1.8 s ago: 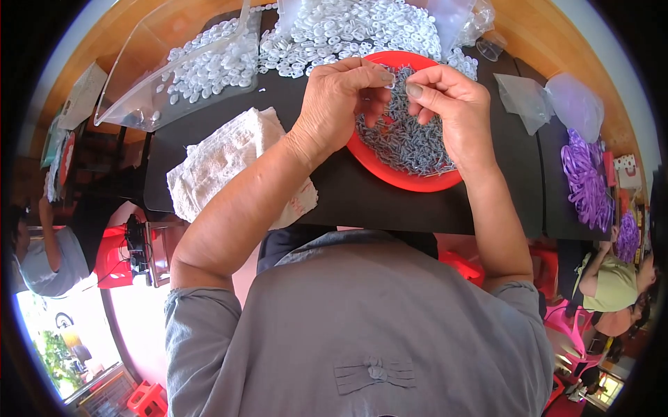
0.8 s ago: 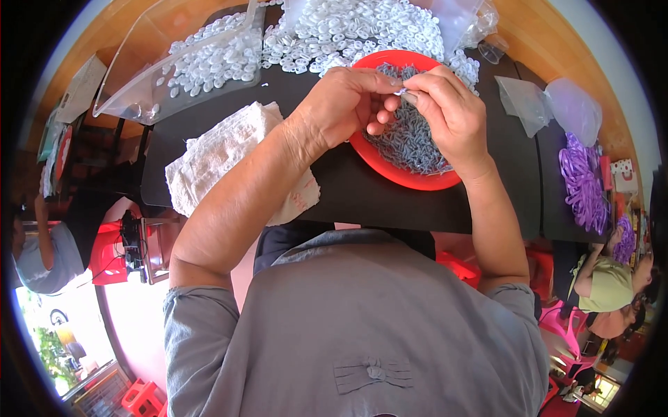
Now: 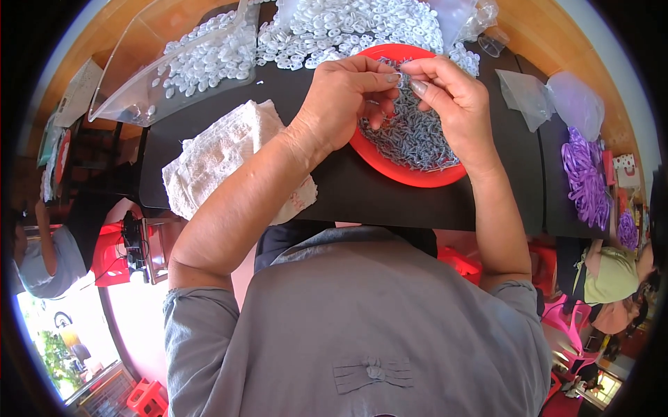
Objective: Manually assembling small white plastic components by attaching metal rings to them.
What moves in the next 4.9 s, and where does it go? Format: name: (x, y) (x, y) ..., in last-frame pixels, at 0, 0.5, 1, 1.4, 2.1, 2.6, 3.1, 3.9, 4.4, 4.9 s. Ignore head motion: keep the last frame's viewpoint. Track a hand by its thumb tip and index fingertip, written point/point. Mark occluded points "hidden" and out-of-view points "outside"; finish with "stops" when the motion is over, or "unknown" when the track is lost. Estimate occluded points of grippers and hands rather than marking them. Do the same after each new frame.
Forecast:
white oval plastic shell: (402, 78) (403, 80) (404, 84) (403, 84) (402, 83) hidden hidden (349, 42) (368, 53) (387, 66)
white oval plastic cover: hidden hidden hidden hidden hidden hidden (340, 41) (389, 38) (398, 52) (408, 70)
left hand: (393, 76)/(393, 79) (395, 80)/(395, 82) (401, 84)/(399, 88) (395, 87)/(394, 89) (395, 82)/(393, 88) (387, 85)/(387, 91) (408, 111)/(401, 109) (353, 46)/(357, 51) (349, 47)/(357, 51) (377, 61)/(383, 70)
right hand: (419, 85)/(408, 71) (419, 85)/(407, 70) (418, 87)/(409, 73) (411, 90)/(401, 78) (417, 80)/(416, 77) (399, 87)/(398, 90) (340, 39)/(338, 38) (387, 45)/(393, 40) (360, 106)/(354, 96) (414, 70)/(401, 62)

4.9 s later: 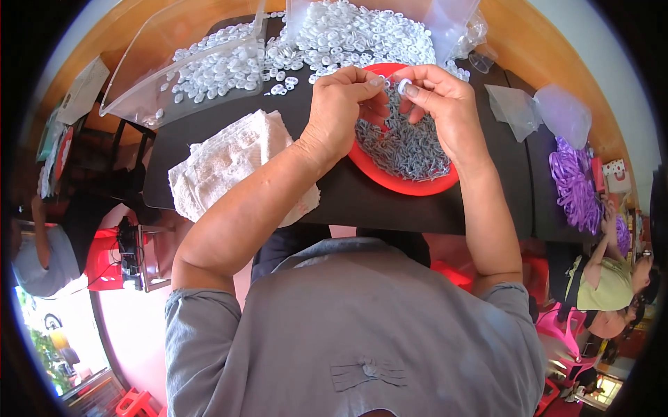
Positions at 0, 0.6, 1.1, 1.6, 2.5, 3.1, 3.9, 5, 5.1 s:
white oval plastic shell: (385, 82) (391, 93) (395, 95) (379, 79) (390, 94) (369, 71) (386, 79) (404, 102) (402, 102)
white oval plastic cover: (404, 87) (411, 87) (417, 90) (390, 96) (372, 104) (359, 110) (407, 82) (404, 94) (403, 95)
left hand: (376, 78)/(381, 87) (386, 89)/(388, 97) (388, 90)/(390, 99) (367, 74)/(375, 78) (386, 92)/(385, 99) (358, 70)/(374, 76) (384, 82)/(384, 86) (411, 109)/(408, 89) (410, 111)/(407, 90)
right hand: (409, 86)/(397, 79) (419, 85)/(407, 80) (423, 90)/(408, 81) (394, 99)/(389, 86) (399, 94)/(395, 96) (365, 114)/(360, 101) (415, 81)/(406, 81) (417, 88)/(409, 100) (417, 86)/(409, 102)

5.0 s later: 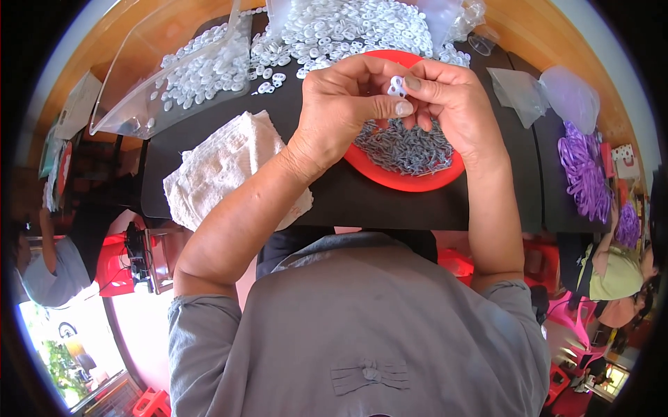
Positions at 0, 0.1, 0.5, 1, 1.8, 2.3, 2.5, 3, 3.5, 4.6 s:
white oval plastic shell: (397, 92) (395, 92) (394, 94) (390, 98) (389, 73) (384, 75) (385, 76) (370, 68) (384, 76) (387, 74)
white oval plastic cover: (397, 82) (395, 84) (393, 87) (389, 96) (393, 70) (388, 71) (390, 74) (409, 73) (397, 75) (394, 71)
left hand: (405, 99)/(400, 77) (404, 101)/(400, 79) (403, 103)/(397, 83) (404, 109)/(390, 95) (384, 74)/(382, 82) (379, 76)/(379, 85) (379, 78)/(379, 84) (367, 72)/(368, 81) (379, 79)/(377, 88) (384, 77)/(382, 87)
right hand: (410, 75)/(403, 89) (410, 74)/(403, 91) (406, 79)/(399, 96) (404, 86)/(397, 104) (401, 71)/(397, 81) (399, 70)/(390, 82) (398, 73)/(390, 83) (410, 69)/(403, 76) (402, 73)/(395, 82) (401, 72)/(394, 82)

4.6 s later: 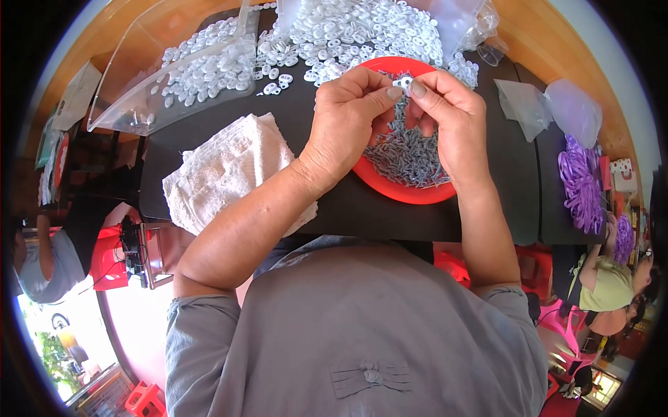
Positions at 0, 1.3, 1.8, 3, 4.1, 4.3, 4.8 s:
white oval plastic shell: (399, 84) (404, 103) (401, 100) hidden hidden hidden hidden
white oval plastic cover: (406, 82) (403, 100) (400, 98) hidden hidden hidden hidden
white oval plastic shell: hidden hidden hidden hidden (370, 76) (401, 77) (397, 87)
left hand: (396, 87)/(393, 97) (414, 115)/(409, 96) (409, 110)/(406, 96) (316, 51)/(313, 45) (363, 70)/(357, 73) (397, 66)/(394, 75) (389, 84)/(394, 79)
right hand: (414, 84)/(405, 93) (418, 92)/(410, 110) (417, 96)/(400, 110) (401, 113)/(399, 106) (420, 87)/(415, 82) stops

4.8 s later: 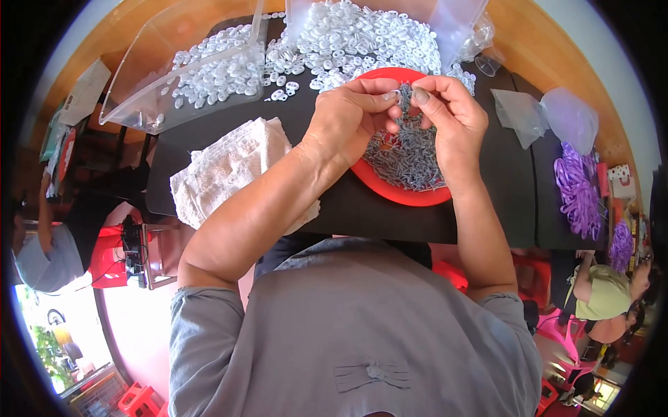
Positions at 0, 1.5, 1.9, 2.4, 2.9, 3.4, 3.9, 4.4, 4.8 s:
left hand: (390, 93)/(395, 89) (385, 96)/(377, 85) (388, 95)/(384, 88) (393, 97)/(394, 101) stops
right hand: (417, 92)/(414, 86) (409, 97)/(406, 94) (408, 99)/(404, 96) (412, 99)/(406, 94) (404, 100)/(399, 97) (412, 96)/(412, 91) (406, 101)/(407, 103) (404, 98)/(400, 102) (409, 94)/(408, 97)

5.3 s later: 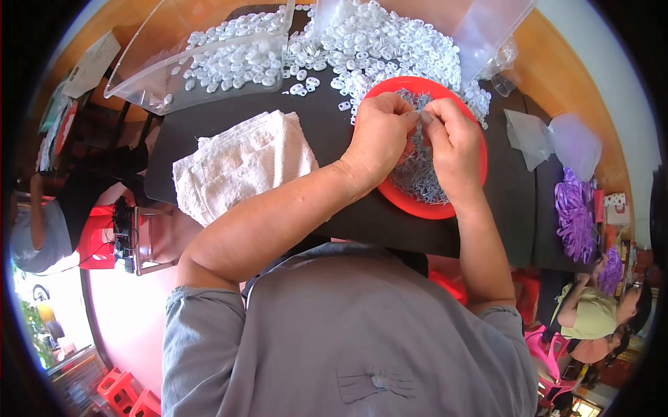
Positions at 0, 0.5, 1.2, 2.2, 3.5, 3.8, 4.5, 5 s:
white oval plastic shell: (420, 114) (428, 125) (428, 127) (429, 130) (388, 69) (397, 75) (418, 92) (420, 96)
white oval plastic cover: hidden hidden hidden (418, 56) (410, 108) (374, 115) (434, 97) (433, 99)
left hand: (417, 114)/(415, 122) (426, 123)/(422, 128) (428, 125)/(424, 132) (427, 129)/(423, 134) (383, 70)/(387, 73) (379, 71)/(380, 71) (410, 88)/(410, 94) (415, 95)/(412, 99)
right hand: (426, 112)/(426, 118) (408, 63)/(404, 57) (406, 52)/(400, 42) (419, 55)/(418, 49) (420, 106)/(411, 100) (379, 114)/(370, 103) (443, 96)/(432, 99) (440, 99)/(431, 103)

